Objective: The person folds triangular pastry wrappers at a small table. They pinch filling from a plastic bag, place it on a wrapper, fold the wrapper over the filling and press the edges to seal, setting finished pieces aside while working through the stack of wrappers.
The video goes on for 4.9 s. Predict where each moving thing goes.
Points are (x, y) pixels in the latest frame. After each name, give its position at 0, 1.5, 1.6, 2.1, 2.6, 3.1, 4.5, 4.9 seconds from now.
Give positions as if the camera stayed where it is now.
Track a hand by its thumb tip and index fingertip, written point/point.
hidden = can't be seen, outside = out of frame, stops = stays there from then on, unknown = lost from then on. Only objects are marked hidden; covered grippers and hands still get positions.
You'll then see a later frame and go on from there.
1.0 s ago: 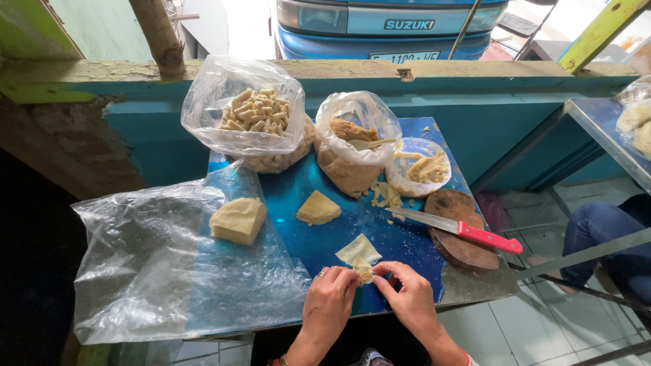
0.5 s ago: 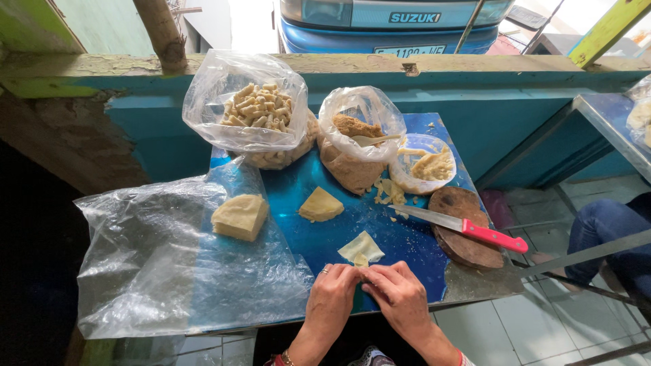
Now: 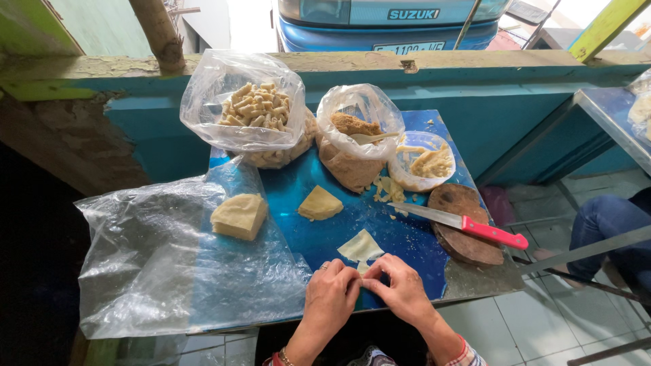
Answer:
small pale spoon: (370, 137) (370, 137) (370, 137) (370, 137) (370, 137) hidden (379, 122) (377, 184)
left hand: (359, 280)/(355, 281) (360, 287)/(358, 291) (361, 284)/(357, 286) (360, 282)/(360, 273) (342, 271)/(342, 251) (328, 282)/(335, 245) (379, 281)/(377, 259) (351, 273)/(353, 254)
right hand: (366, 283)/(369, 277) (373, 289)/(375, 283) (371, 294)/(374, 285) (376, 285)/(374, 273) (371, 277)/(370, 266) (332, 119)/(334, 115) (389, 119)/(392, 118) (395, 182)/(393, 180)

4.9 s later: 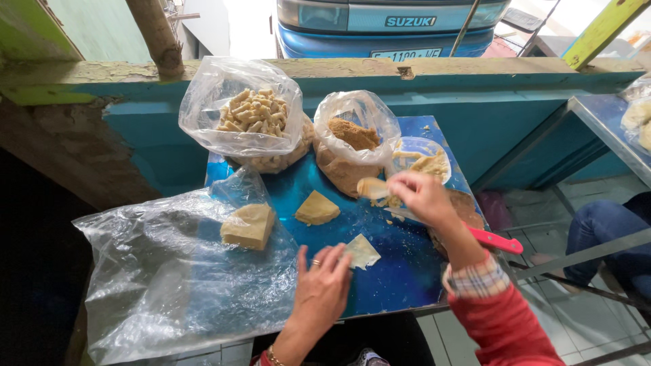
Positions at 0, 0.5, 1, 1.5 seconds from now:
small pale spoon: (374, 188) (363, 249) (365, 195) (367, 140)
left hand: (350, 277)/(352, 259) (340, 266)/(346, 249) (349, 268)/(351, 245) (337, 259)/(338, 254)
right hand: (392, 187)/(391, 184) (390, 256)/(378, 244) (380, 134)/(382, 124) (379, 262)/(385, 256)

